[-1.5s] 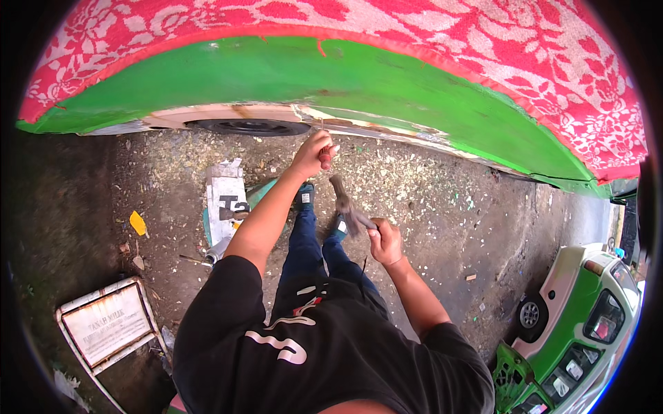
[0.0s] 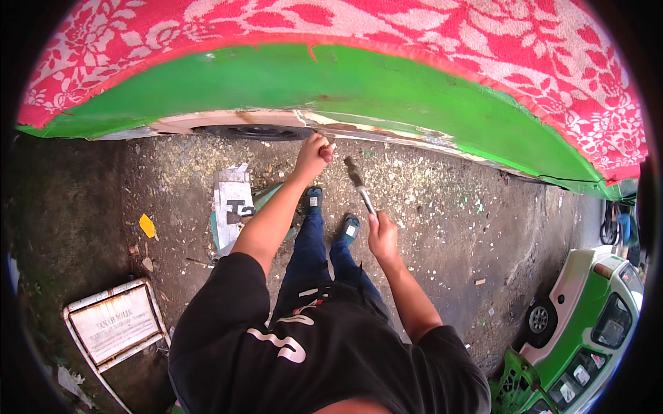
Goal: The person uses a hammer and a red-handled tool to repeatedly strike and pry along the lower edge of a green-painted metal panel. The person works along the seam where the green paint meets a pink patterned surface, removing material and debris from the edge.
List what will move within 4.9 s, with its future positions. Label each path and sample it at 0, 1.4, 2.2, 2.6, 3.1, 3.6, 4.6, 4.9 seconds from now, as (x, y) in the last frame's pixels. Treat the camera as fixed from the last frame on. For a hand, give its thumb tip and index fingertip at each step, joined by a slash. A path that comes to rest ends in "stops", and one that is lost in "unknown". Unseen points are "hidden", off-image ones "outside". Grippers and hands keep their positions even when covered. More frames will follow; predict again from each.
metal hammer: (362, 188) (378, 197) (371, 202) (364, 201) (371, 196) (363, 193) (369, 202) (360, 201)
red-handled screwdriver: (325, 151) (328, 166) (335, 159) (333, 157) (332, 160) (334, 158) (330, 160) (326, 168)
left hand: (332, 148)/(325, 147) (333, 166)/(332, 161) (344, 156)/(337, 153) (342, 153)/(336, 152) (339, 157)/(336, 154) (340, 155)/(337, 151) (339, 156)/(334, 154) (334, 162)/(330, 159)
right hand: (371, 215)/(375, 221) (380, 227)/(380, 236) (377, 232)/(378, 240) (373, 232)/(375, 238) (374, 225)/(377, 235) (373, 224)/(376, 236) (375, 232)/(378, 242) (369, 227)/(372, 234)

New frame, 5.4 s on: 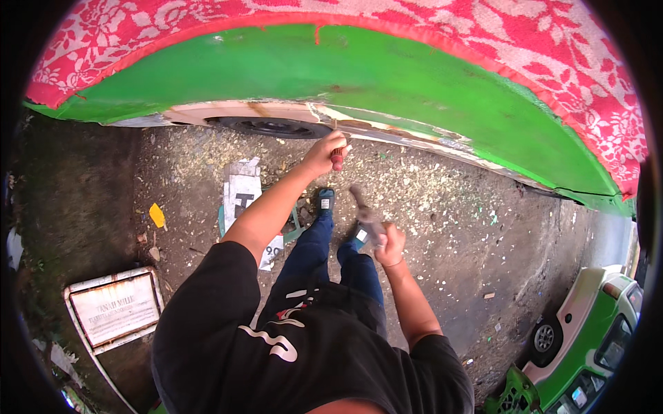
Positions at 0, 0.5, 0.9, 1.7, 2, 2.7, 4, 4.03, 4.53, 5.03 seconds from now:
metal hammer: (368, 216) (365, 203) (396, 190) (382, 206) (372, 208) (411, 225) (404, 212) (404, 211) (417, 217) (412, 208)
red-handled screwdriver: (338, 156) (340, 146) (336, 156) (335, 156) (341, 160) (365, 161) (372, 165) (372, 165) (377, 160) (376, 160)
left hand: (345, 151)/(340, 151) (347, 146)/(344, 146) (345, 151)/(337, 152) (348, 149)/(338, 149) (350, 154)/(343, 153) (363, 159)/(360, 156) (365, 164)/(360, 159) (365, 164)/(360, 160) (371, 158)/(367, 155) (369, 159)/(365, 155)
right hand: (374, 229)/(377, 227) (371, 219)/(377, 222) (391, 215)/(389, 219) (381, 231)/(381, 243) (372, 235)/(372, 245) (399, 248)/(393, 258) (393, 229)/(383, 230) (392, 229)/(382, 230) (395, 225)/(383, 223) (401, 222)/(390, 222)

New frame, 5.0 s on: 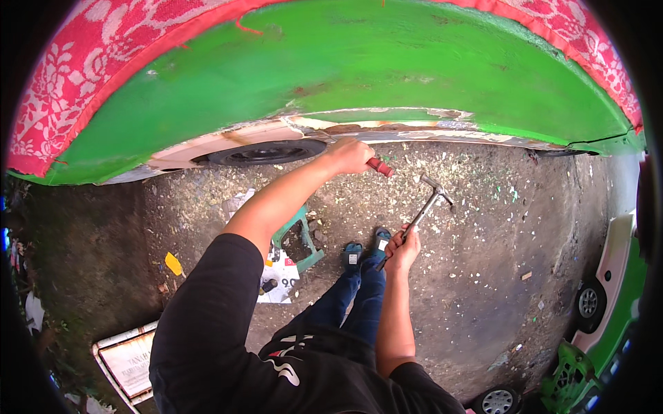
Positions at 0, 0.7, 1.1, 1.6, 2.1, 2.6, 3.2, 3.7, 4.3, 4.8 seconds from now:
metal hammer: (427, 207) (430, 214) (428, 213) (409, 202) (434, 212) (439, 211) (480, 260) (504, 241) (501, 220) (501, 228)
red-handled screwdriver: (375, 164) (377, 161) (377, 161) (379, 159) (379, 158) (368, 167) (393, 199) (464, 190) (456, 175) (458, 173)
left hand: (367, 164)/(362, 161) (369, 165)/(364, 161) (368, 162)/(363, 159) (370, 159)/(366, 155) (367, 157)/(362, 154) (362, 167)/(358, 164) (390, 203)/(388, 196) (458, 189)/(456, 184) (452, 172)/(449, 168) (452, 167)/(449, 165)
right hand: (418, 226)/(405, 228) (421, 236)/(409, 238) (418, 233)/(406, 236) (401, 224)/(389, 227) (406, 225)/(395, 228) (429, 232)/(417, 234) (467, 283)/(456, 286) (495, 261)/(486, 263) (494, 237)/(487, 237) (484, 236)/(480, 231)

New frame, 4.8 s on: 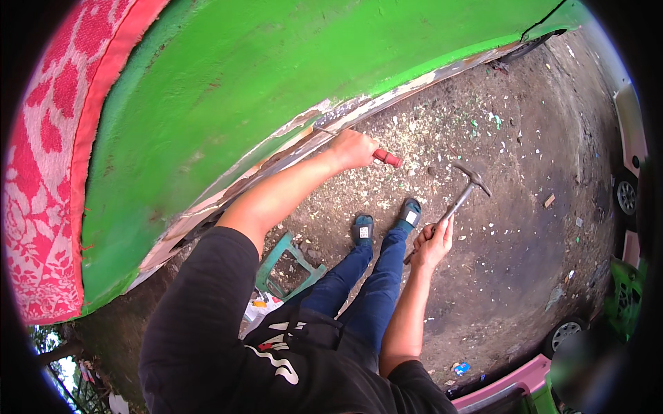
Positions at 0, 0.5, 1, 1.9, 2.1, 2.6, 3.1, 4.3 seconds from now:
metal hammer: (461, 198) (442, 195) (420, 184) (464, 185) (439, 170) (432, 164) (452, 166) (412, 182)
red-handled screwdriver: (381, 155) (384, 150) (380, 156) (385, 139) (383, 140) (385, 137) (381, 141) (377, 157)
left hand: (370, 153)/(367, 152) (372, 150)/(370, 149) (370, 154)/(366, 153) (375, 141)/(372, 142) (375, 142)/(371, 142) (376, 140)/(372, 140) (373, 144)/(368, 144) (365, 158)/(364, 156)
right hand: (439, 218)/(434, 212) (429, 217)/(430, 206) (418, 212)/(418, 201) (446, 201)/(445, 190) (434, 194)/(430, 183) (432, 187)/(428, 179) (445, 188)/(441, 178) (412, 209)/(409, 199)

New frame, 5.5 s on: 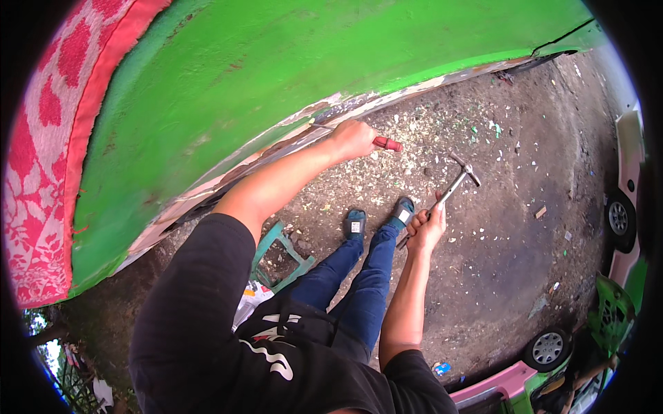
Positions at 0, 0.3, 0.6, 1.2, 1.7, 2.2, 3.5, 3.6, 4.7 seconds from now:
metal hammer: (453, 186) (443, 182) (416, 175) (427, 173) (424, 172) (435, 175) (425, 200) (440, 202) (447, 206)
red-handled screwdriver: (381, 142) (383, 139) (382, 141) (380, 138) (377, 139) (372, 152) (381, 155) (381, 155) (392, 146)
left hand: (370, 144)/(367, 145) (371, 142)/(368, 142) (370, 142)/(367, 142) (369, 142)/(365, 143) (366, 142)/(363, 143) (361, 154)/(359, 154) (374, 152)/(369, 149) (374, 151)/(369, 149) (387, 146)/(382, 140)
right hand: (430, 201)/(427, 191) (430, 200)/(427, 192) (418, 196)/(411, 191) (425, 195)/(421, 186) (423, 193)/(419, 184) (433, 196)/(428, 186) (420, 227)/(419, 214) (425, 225)/(425, 212) (437, 230)/(432, 218)

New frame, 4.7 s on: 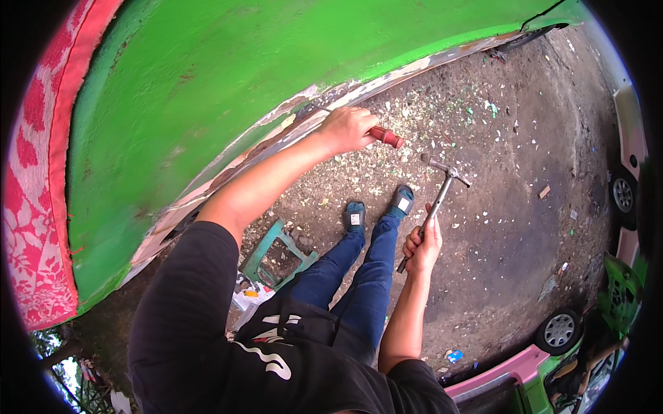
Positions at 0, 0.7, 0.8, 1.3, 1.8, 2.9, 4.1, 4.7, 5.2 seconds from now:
metal hammer: (442, 193) (433, 187) (432, 187) (425, 191) (418, 194) (416, 195) (418, 200) (420, 194) (407, 199)
red-handled screwdriver: (378, 134) (368, 144) (363, 149) (355, 150) (351, 151) (343, 146) (351, 140) (347, 155) (333, 158)
left hand: (373, 135)/(366, 129) (364, 142)/(357, 138) (363, 146)/(354, 142) (358, 148)/(345, 144) (359, 146)/(342, 143) (353, 141)/(335, 139) (350, 142)/(344, 138) (355, 148)/(336, 147) (343, 148)/(323, 149)

